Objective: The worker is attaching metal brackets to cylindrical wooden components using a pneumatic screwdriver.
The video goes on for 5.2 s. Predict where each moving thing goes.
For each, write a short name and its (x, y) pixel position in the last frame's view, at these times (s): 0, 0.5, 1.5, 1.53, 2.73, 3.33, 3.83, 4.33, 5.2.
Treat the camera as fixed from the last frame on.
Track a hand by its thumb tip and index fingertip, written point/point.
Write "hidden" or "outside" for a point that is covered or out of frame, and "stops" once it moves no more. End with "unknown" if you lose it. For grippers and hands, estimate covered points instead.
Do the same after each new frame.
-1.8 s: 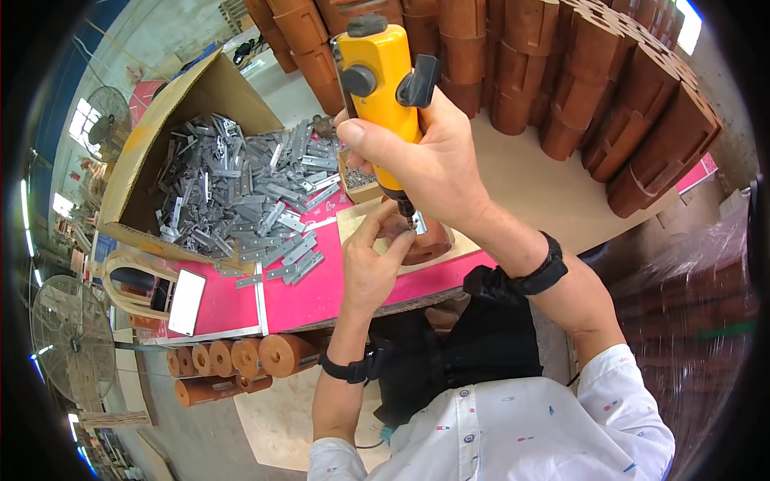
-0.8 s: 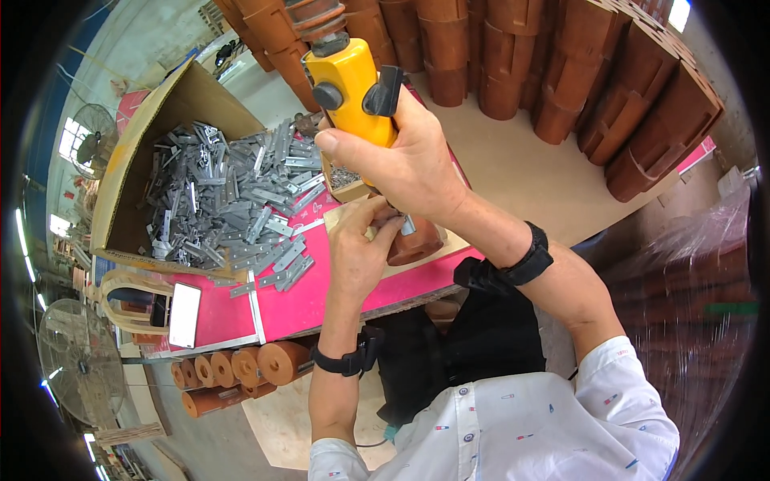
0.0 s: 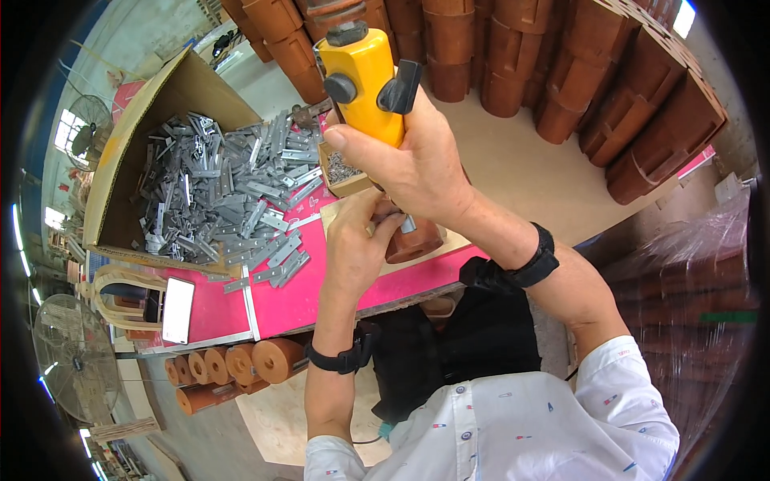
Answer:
yellow pneumatic screwdriver: (366, 96) (367, 98) (365, 98) (371, 96) (525, 127) (509, 127) (512, 134) (518, 150) (553, 142)
brown wooden cylinder: (413, 237) (407, 231) (396, 232) (396, 232) (351, 308) (242, 395) (237, 381) (229, 391) (229, 391)
left hand: (397, 222)/(389, 199) (423, 259)/(378, 181) (405, 262)/(379, 184) (401, 263)/(379, 184) (302, 344)/(304, 271) (228, 409)/(241, 400) (232, 395)/(236, 389) (227, 406)/(221, 403) (515, 15)/outside
right hand: (327, 141)/(357, 98) (327, 148)/(358, 101) (348, 151)/(372, 96) (354, 149)/(380, 93) (501, 133)/(493, 116) (496, 128)/(487, 105) (494, 137)/(489, 104) (500, 158)/(493, 119) (534, 168)/(547, 110)

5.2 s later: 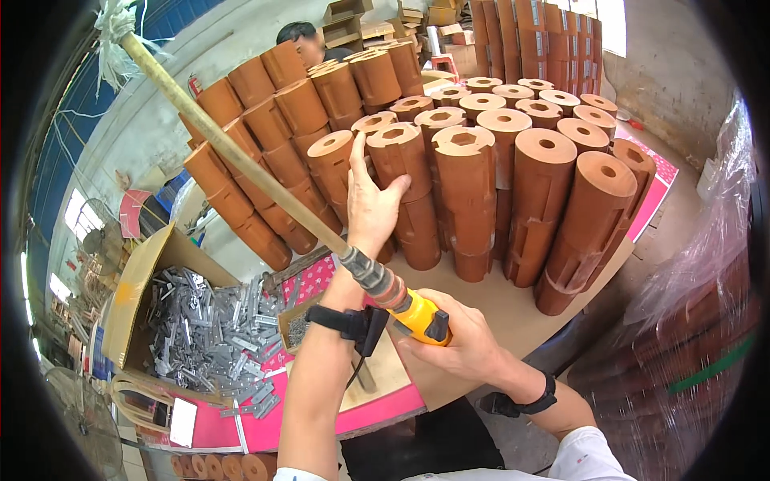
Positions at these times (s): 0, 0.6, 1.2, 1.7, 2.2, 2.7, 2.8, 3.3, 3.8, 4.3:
yellow pneumatic screwdriver: (420, 319) (421, 304) (344, 333) (361, 335) (369, 321) (340, 316) (338, 316) (336, 317) (340, 318) (333, 315)
brown wooden cylinder: (399, 162) (338, 295) (336, 371) (338, 370) (338, 370) (338, 370) (338, 370) (343, 376) stops
flat metal bracket: hidden hidden hidden hidden (297, 349) (324, 355) (326, 356) (327, 369) stops
left hand: (404, 181)/(359, 138) (333, 290)/(313, 260) (334, 363)/(317, 345) (281, 347)/(279, 340) (300, 347)/(290, 324) (334, 353)/(328, 328) (336, 357)/(329, 331) (344, 381)/(323, 336) (356, 398)/(328, 341) (317, 328)/(312, 316)
right hand: (403, 345)/(411, 293) (393, 341)/(401, 290) (327, 360)/(331, 327) (344, 358)/(349, 335) (347, 347)/(352, 316) (320, 339)/(327, 315) stops

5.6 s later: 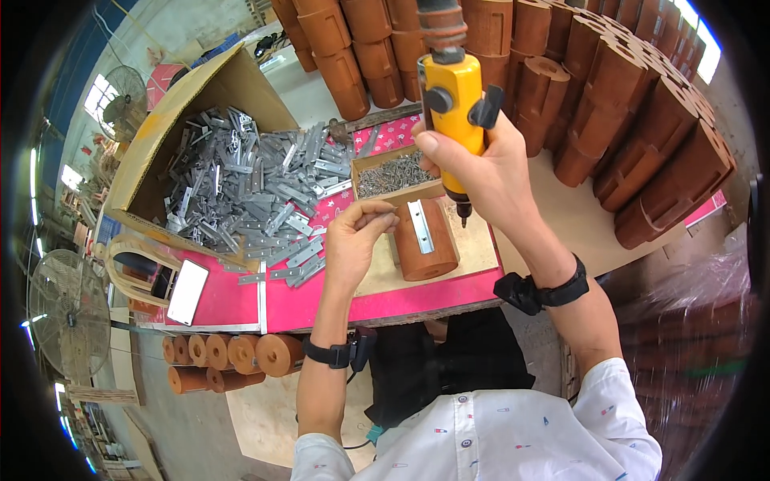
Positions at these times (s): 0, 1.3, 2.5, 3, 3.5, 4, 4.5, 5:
yellow pneumatic screwdriver: (455, 118) (431, 113) (395, 109) (394, 102) (387, 90) (400, 104) (417, 109) (419, 112)
small screw: (395, 216) (393, 226) (417, 225) (420, 223) (416, 212) (419, 210) stops
left hand: (388, 217)/(388, 207) (386, 233)/(387, 223) (414, 234)/(407, 215) (416, 232)/(410, 212) (412, 216)/(406, 196) (408, 217)/(403, 199) (422, 210)/(416, 191) (444, 252)/(413, 194)
right hand: (418, 142)/(431, 116) (401, 125)/(400, 118) (356, 129)/(370, 107) (357, 133)/(376, 107) (350, 126)/(374, 94) (360, 135)/(385, 115) (390, 122)/(392, 107) (389, 130)/(392, 113)

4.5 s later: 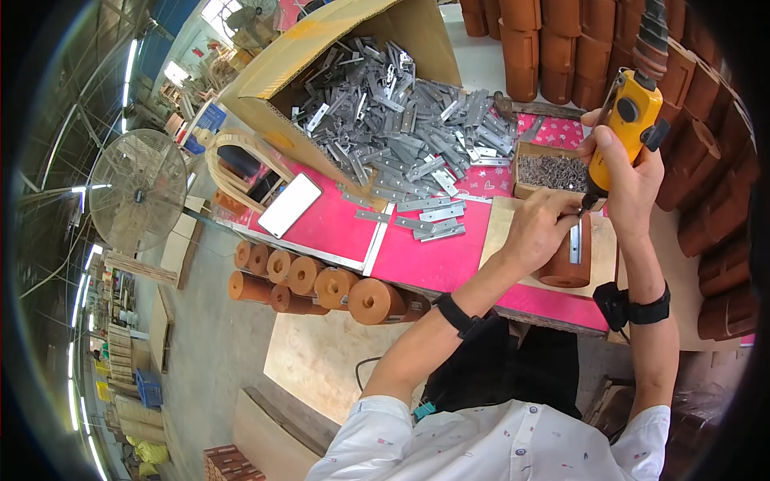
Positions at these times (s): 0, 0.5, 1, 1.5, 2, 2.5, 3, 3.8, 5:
yellow pneumatic screwdriver: (623, 130) (624, 133) (607, 125) (611, 132) (635, 130) (668, 167) (674, 176) (673, 180) (654, 150)
brown wooden cylinder: (567, 253) (572, 249) (572, 244) (586, 240) (603, 264) stops
left hand: (575, 219)/(576, 199) (579, 267)/(574, 201) (560, 293)/(547, 201) (560, 295)/(550, 200) (545, 220)/(545, 174) (537, 177)/(538, 179) (540, 184)/(540, 182) (540, 180)/(541, 177) (551, 239)/(554, 217)
right hand: (599, 130)/(600, 116) (597, 137)/(599, 121) (568, 144)/(590, 113) (571, 152)/(596, 118) (606, 139)/(618, 125) (642, 171)/(651, 150) (648, 182)/(658, 158) (648, 187)/(658, 163) (623, 159)/(632, 138)

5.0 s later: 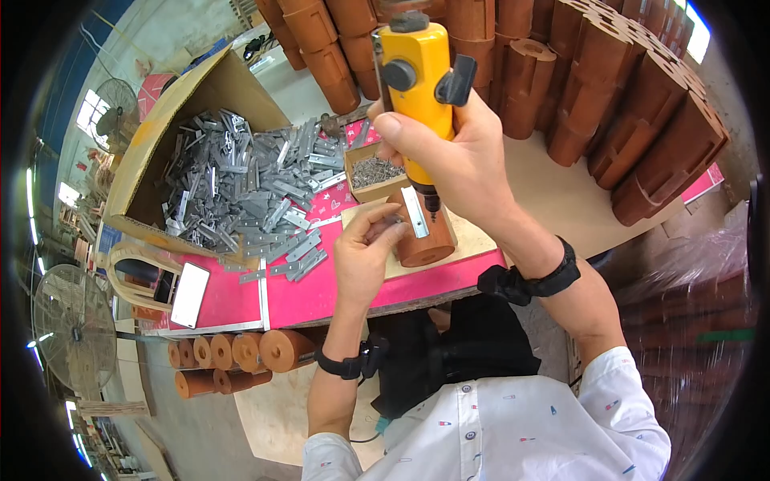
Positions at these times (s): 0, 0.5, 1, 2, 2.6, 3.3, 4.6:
yellow pneumatic screwdriver: (420, 96) (394, 102) (390, 99) (382, 110) (381, 117) (418, 126) (485, 156)
small screw: (401, 220) (416, 227) (416, 224) hidden hidden hidden hidden
left hand: (400, 226)/(394, 205) (414, 233)/(407, 206) (413, 228)/(406, 205) (412, 228)/(405, 208) (439, 260)/(405, 195) (445, 255)/(414, 186) (427, 260)/(400, 190)
right hand: (378, 127)/(396, 100) (354, 138)/(375, 105) (352, 136)/(371, 100) (349, 150)/(375, 112) (348, 165)/(376, 120) (388, 148)/(394, 122) (451, 185)/(462, 154)

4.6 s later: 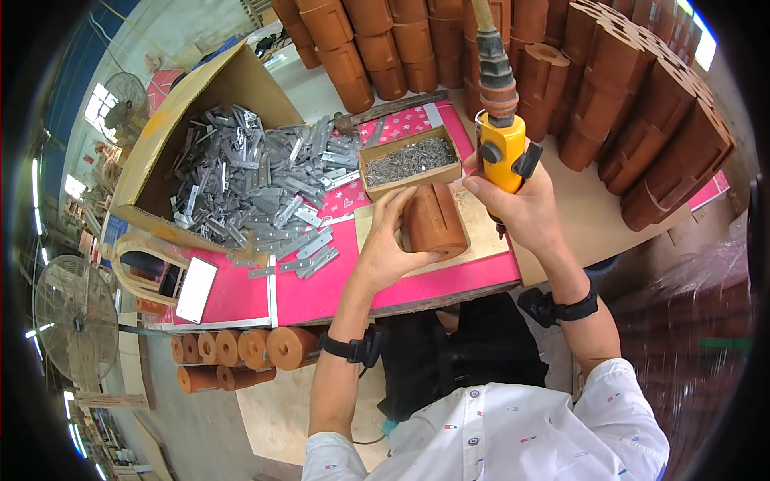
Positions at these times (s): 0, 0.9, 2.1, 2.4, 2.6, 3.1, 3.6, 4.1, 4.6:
yellow pneumatic screwdriver: (502, 156) (506, 170) (503, 171) (501, 171) (501, 169) (497, 172) (498, 163) (507, 161) (491, 126)
flat metal bracket: hidden hidden (423, 190) (423, 189) (423, 192) (431, 205) stops
left hand: (439, 259)/(414, 189) (342, 182)/(344, 160) (420, 181)/(417, 156) (419, 178)/(408, 166) (420, 184)/(414, 170) (420, 202)/(419, 185) (405, 178)/(404, 174) (404, 168)/(403, 165) (389, 166)/(390, 161)
right hand: (467, 184)/(479, 154) (474, 194)/(486, 169) (472, 195)/(484, 157) (471, 198)/(480, 160) (469, 197)/(480, 161) (467, 197)/(476, 161) (466, 190)/(477, 153) (474, 187)/(486, 154) (457, 154)/(468, 126)

